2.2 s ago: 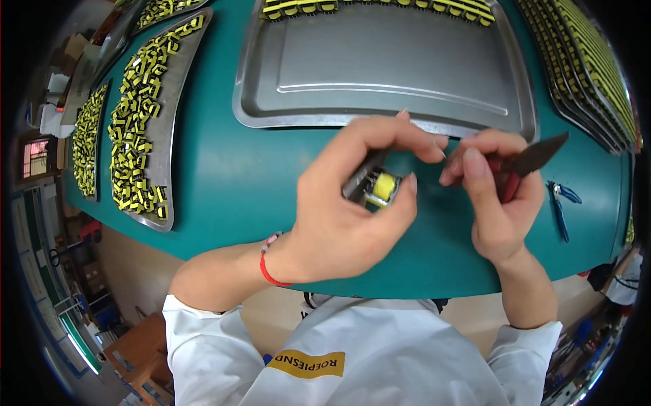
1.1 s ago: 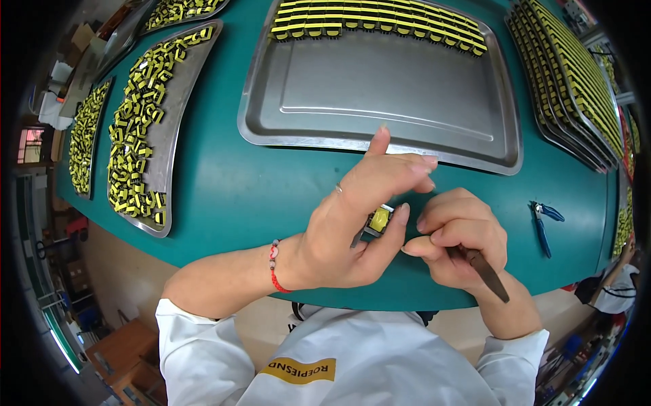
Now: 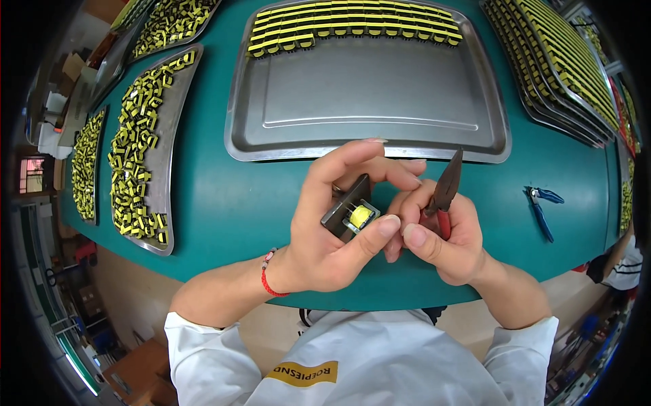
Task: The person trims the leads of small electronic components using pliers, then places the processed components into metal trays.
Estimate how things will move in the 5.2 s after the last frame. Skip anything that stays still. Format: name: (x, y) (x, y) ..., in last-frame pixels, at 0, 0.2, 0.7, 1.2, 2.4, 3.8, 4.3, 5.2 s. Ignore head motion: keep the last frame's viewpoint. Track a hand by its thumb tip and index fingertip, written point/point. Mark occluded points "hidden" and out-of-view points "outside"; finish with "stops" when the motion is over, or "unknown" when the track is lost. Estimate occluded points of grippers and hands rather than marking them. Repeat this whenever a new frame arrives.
red-handled pliers: (439, 203) (441, 201) (444, 202) (446, 195) (460, 179) (426, 205) (432, 209) (426, 202)
dark square plate: (345, 205) (348, 207) (352, 208) (352, 203) (337, 188) (340, 209) (356, 217) (386, 232)
small yellow and black transformer: (361, 216) (364, 219) (368, 221) (366, 215) (354, 181) (356, 218) hidden hidden
left hand: (393, 232)/(377, 136) (397, 236)/(380, 136) (400, 246)/(387, 134) (397, 231)/(388, 132) (348, 157)/(356, 155) (379, 209)/(381, 167) (398, 232)/(420, 172) (417, 238)/(413, 157)
right hand: (408, 233)/(407, 229) (410, 235)/(406, 228) (412, 233)/(399, 228) (415, 223)/(409, 220) (470, 170)/(461, 191) (388, 243)/(392, 189) (384, 235)/(386, 205) (385, 227)/(384, 188)

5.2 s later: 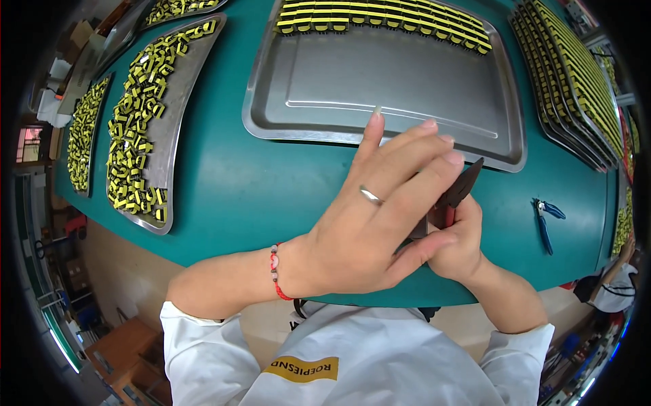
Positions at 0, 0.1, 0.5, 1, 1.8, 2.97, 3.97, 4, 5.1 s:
red-handled pliers: (450, 201) (452, 200) (449, 203) (463, 223) (448, 210) (453, 218) (483, 250) (481, 247) (420, 234)
dark square plate: (417, 227) (415, 222) (410, 222) (394, 242) (416, 224) (399, 224) (386, 201) (385, 204) (367, 195)
small yellow and black transformer: hidden hidden hidden (408, 231) hidden (410, 217) (438, 206) (437, 205) (411, 170)
left hand: (443, 236)/(455, 155) (444, 246)/(450, 150) (440, 242)/(447, 152) (425, 231)/(450, 167) (432, 232)/(450, 140) (424, 245)/(446, 164) (436, 221)/(439, 189) (434, 224)/(438, 185) (411, 185)/(419, 150)
right hand: (407, 223)/(409, 183) (407, 224)/(408, 182) (403, 228)/(403, 191) (398, 248)/(413, 207) (408, 225)/(405, 197) (401, 234)/(414, 200) (414, 226)/(456, 212) (415, 221)/(454, 209) (430, 276)/(401, 259)

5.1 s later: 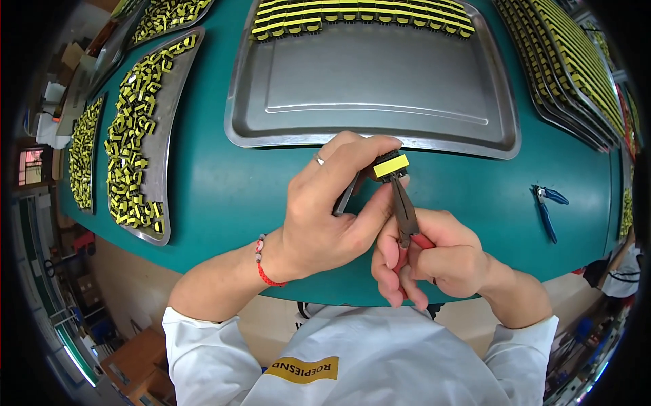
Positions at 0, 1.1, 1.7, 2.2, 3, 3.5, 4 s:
red-handled pliers: (407, 231) (406, 218) (411, 202) (408, 198) (452, 215) (454, 212) (473, 225)
dark square plate: (346, 195) (345, 188) (341, 160) (324, 146) (355, 198) (362, 194) (355, 178)
small yellow and black transformer: (391, 166) (384, 161) (371, 141) (356, 131) (401, 190) (406, 186) (419, 199)
left hand: (393, 182)/(396, 144) (379, 171)/(393, 141) (383, 158)/(378, 132) (366, 143)/(362, 110) (414, 210)/(404, 177) (412, 207)/(409, 173) (312, 120)/(402, 123)
right hand: (421, 274)/(387, 259) (419, 264)/(389, 250) (417, 252)/(392, 229) (410, 243)/(381, 214) (399, 206)/(428, 181) (402, 201)/(428, 182) (409, 222)/(431, 179)

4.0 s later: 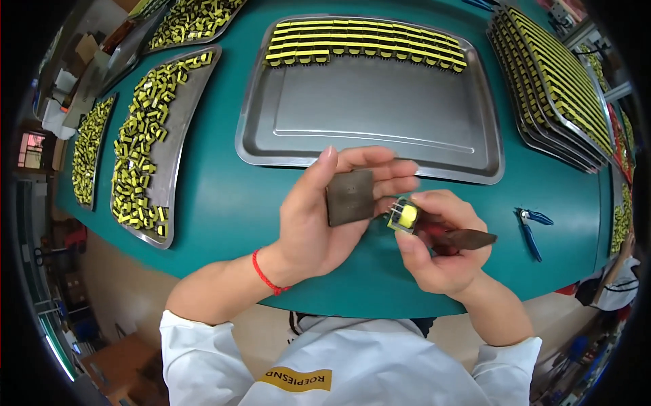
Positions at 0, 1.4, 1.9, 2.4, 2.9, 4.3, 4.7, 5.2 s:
red-handled pliers: (453, 239) (418, 223) (412, 211) (405, 211) (453, 201) (419, 228) (420, 223) (411, 223)
dark square plate: (350, 197) (372, 208) (364, 209) (364, 212) (341, 192) (385, 231) (382, 230) (369, 227)
small yellow and black transformer: (405, 216) (379, 215) (376, 205) (374, 206) (349, 205) hidden hidden (374, 221)
left hand: (317, 146)/(392, 151) (359, 168)/(413, 161) (349, 148)/(405, 158) (357, 159)/(401, 170) (378, 197)/(381, 149) (396, 237)/(387, 137) (404, 237)/(388, 143) (388, 225)/(395, 168)
right hand: (396, 237)/(415, 199) (380, 233)/(390, 204) (384, 220)/(383, 194) (385, 219)/(382, 193) (412, 205)/(419, 180) (388, 233)/(380, 209) (384, 235)/(377, 208) (372, 226)/(374, 211)

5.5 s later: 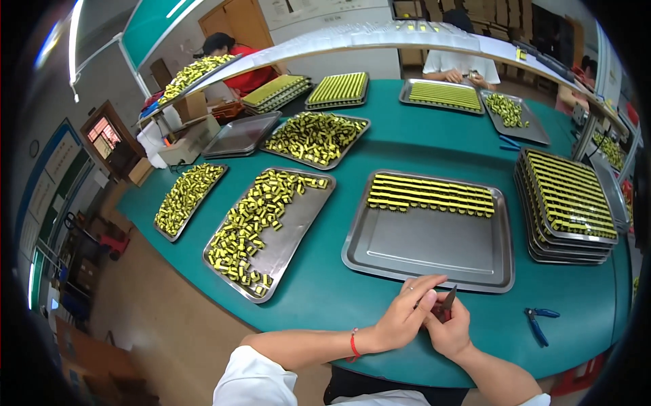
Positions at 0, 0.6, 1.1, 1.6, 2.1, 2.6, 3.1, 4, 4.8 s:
red-handled pliers: (446, 307) (459, 337) (454, 333) (451, 296) (463, 260) (428, 211) (418, 196) (439, 323) (436, 317)
dark square plate: (416, 304) (408, 301) (408, 299) (398, 293) (416, 281) (430, 305) (427, 301) hidden hidden
small yellow and black transformer: (427, 307) (439, 312) (437, 310) (422, 287) (440, 258) (422, 216) (415, 204) (413, 209) (413, 209)
left hand: (432, 297)/(440, 276) (431, 299)/(440, 301) (431, 301)/(438, 303) (413, 290)/(414, 288) (432, 278)/(430, 286) (449, 301)/(433, 307) (446, 299)/(431, 305) (297, 175)/(297, 171) (291, 203)/(275, 196)
right hand: (419, 312)/(425, 299) (423, 325)/(449, 310) (420, 325)/(447, 309) (431, 299)/(434, 284) (438, 266)/(442, 254) (422, 220)/(430, 213) (416, 208)/(424, 201) (421, 331)/(425, 332) (419, 324)/(421, 325)

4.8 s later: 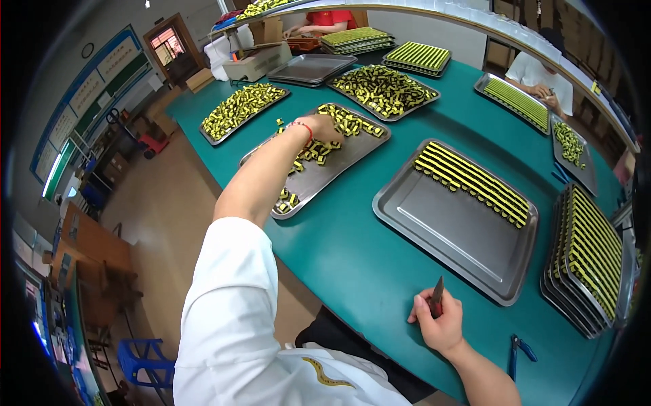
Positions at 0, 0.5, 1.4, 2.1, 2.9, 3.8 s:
red-handled pliers: (435, 300) (436, 298) (421, 312) (465, 297) (471, 290) (430, 305)
dark square plate: hidden hidden hidden hidden (429, 249) (416, 263)
small yellow and black transformer: hidden hidden hidden hidden (453, 254) (437, 262)
left hand: (341, 142)/(327, 132) (312, 139)/(318, 135) (326, 151)/(334, 139) (404, 108)/(404, 117) (449, 256)/(459, 249) (432, 271)/(449, 251)
right hand: (417, 300)/(419, 302) (419, 297)/(420, 298) (413, 313)/(409, 297) (451, 303)/(456, 283) (453, 306)/(455, 287) (425, 335)/(414, 305)

